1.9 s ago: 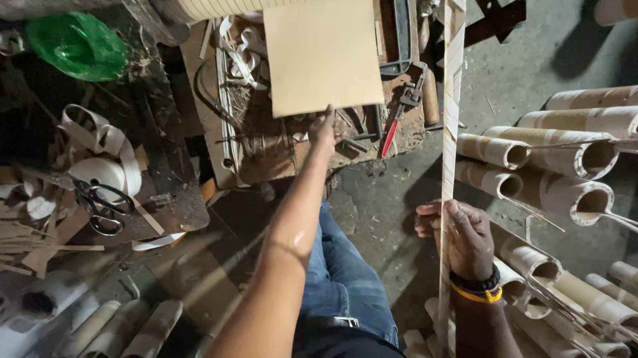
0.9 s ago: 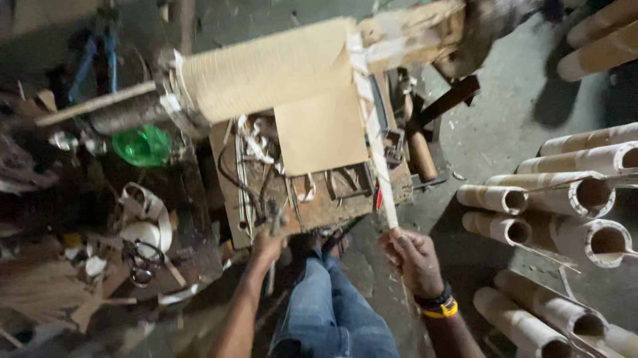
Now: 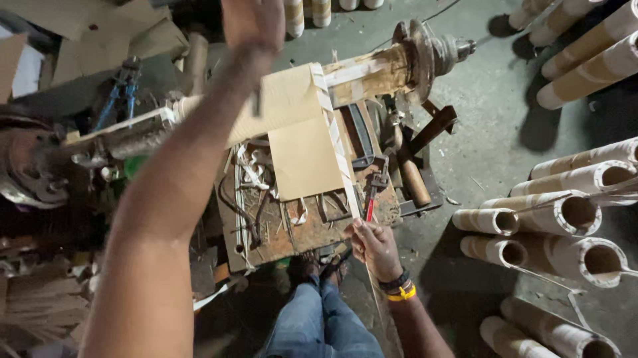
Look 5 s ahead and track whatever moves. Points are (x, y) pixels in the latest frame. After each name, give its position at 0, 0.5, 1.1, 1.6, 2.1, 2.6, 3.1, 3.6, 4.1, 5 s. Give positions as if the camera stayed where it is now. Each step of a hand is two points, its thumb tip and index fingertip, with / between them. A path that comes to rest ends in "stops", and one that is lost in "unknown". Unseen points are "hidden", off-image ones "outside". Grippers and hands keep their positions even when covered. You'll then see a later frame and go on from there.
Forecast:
metal hammer: (258, 85) (315, 40) (317, 46) (304, 11) (321, 37) (312, 46) (310, 31) (283, 49) (300, 33) (305, 37)
long white tape-wrapped strip: (348, 189) (344, 181) (342, 178) (337, 158) (331, 142) (326, 123) (327, 117) (339, 149) (337, 150) (346, 157)
left hand: outside (307, 35)/(286, 42) (309, 53)/(288, 65) (308, 29)/(290, 47) (311, 59)/(290, 68) (304, 56)/(289, 63) (313, 54)/(296, 65) (290, 50)/(285, 69) (302, 36)/(289, 55) (317, 61)/(297, 68)
right hand: (359, 222)/(348, 237) (354, 213)/(346, 228) (348, 194)/(341, 209) (342, 164)/(334, 181) (336, 150)/(328, 168) (328, 127)/(321, 146) (324, 98)/(319, 118) (346, 100)/(323, 127) (327, 114)/(325, 135) (331, 111)/(328, 131)

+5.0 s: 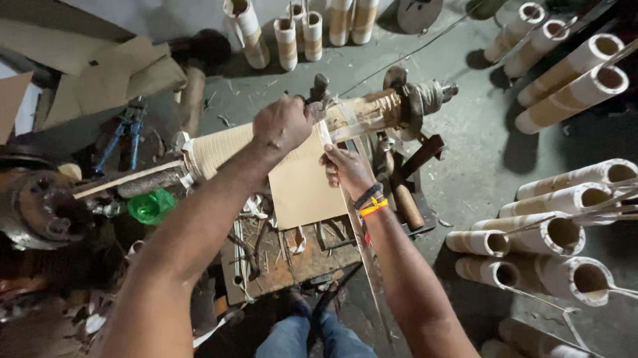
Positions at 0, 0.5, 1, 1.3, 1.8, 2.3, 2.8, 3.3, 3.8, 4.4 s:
metal hammer: (313, 102) (267, 261) stops
tan paper sheet: (305, 189) (305, 189) (305, 189) (320, 206) (302, 191) (268, 202) (276, 183) (277, 167) (275, 162) (272, 153)
long white tape-wrapped strip: (343, 189) (361, 198) (355, 210) stops
left hand: (316, 106)/(298, 111) (278, 253)/(272, 251) (285, 240)/(273, 225) (313, 217)/(315, 198) (297, 222)/(306, 201) (271, 184)/(265, 150) (293, 188)/(287, 148) (295, 182)/(291, 147) (269, 179)/(273, 145) (263, 183)/(263, 152)
right hand: (328, 147)/(326, 165) (358, 147)/(339, 165) (327, 296)/(333, 272) (350, 336)/(359, 319) (339, 268)/(358, 250) (331, 173)/(334, 168) (335, 169)/(338, 159) (344, 170)/(336, 165) (346, 171)/(340, 168) (333, 181)/(332, 174)

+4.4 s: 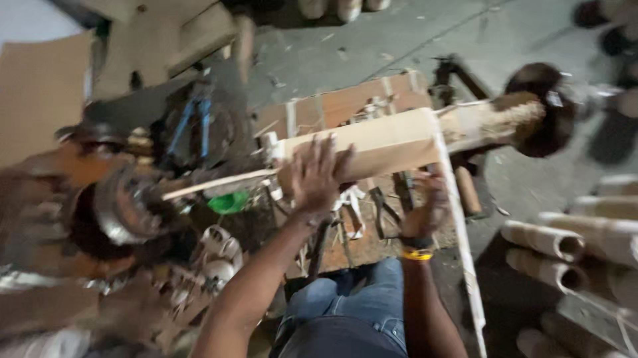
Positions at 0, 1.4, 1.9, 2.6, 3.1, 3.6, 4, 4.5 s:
tan paper sheet: (364, 154) (357, 157) (361, 155) (352, 152) (343, 147) (347, 148) (346, 146) (327, 136)
long white tape-wrapped strip: (463, 234) (463, 234) (463, 234) (463, 234) (425, 233) (430, 228) (422, 217) (427, 211)
paper-covered coil on winding shaft: (359, 144) (359, 144) (359, 144) (359, 144) (361, 140) (362, 140) (360, 142) (337, 137)
left hand: (341, 177)/(349, 147) (326, 131)/(313, 135) (342, 134)/(312, 136) (326, 133)/(306, 135) (319, 127)/(297, 132) (322, 128)/(301, 125) (322, 127)/(297, 125) (311, 103)/(280, 122)
right hand: (427, 188)/(424, 177) (368, 154)/(372, 140) (386, 171)/(394, 163) (390, 293)/(417, 256) (435, 296)/(419, 317) (443, 297)/(432, 321) (435, 293)/(427, 315) (436, 270)/(428, 293)

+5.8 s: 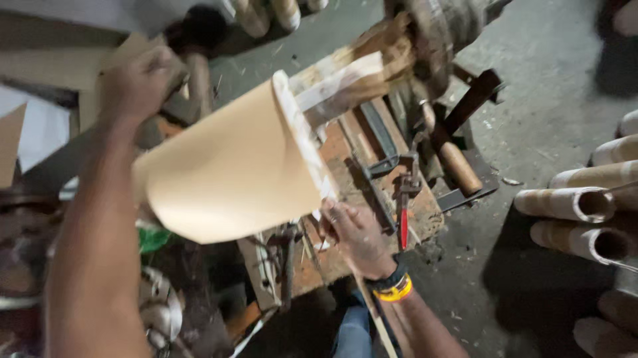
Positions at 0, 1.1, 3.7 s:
tan paper sheet: (229, 169) (234, 156) (219, 149)
long white tape-wrapped strip: (317, 169) (313, 156) (311, 156)
left hand: (177, 76)/(176, 89) (215, 163)/(176, 128) outside
right hand: (331, 202)/(331, 235) (314, 165)/(315, 199) (287, 237)/(298, 227)

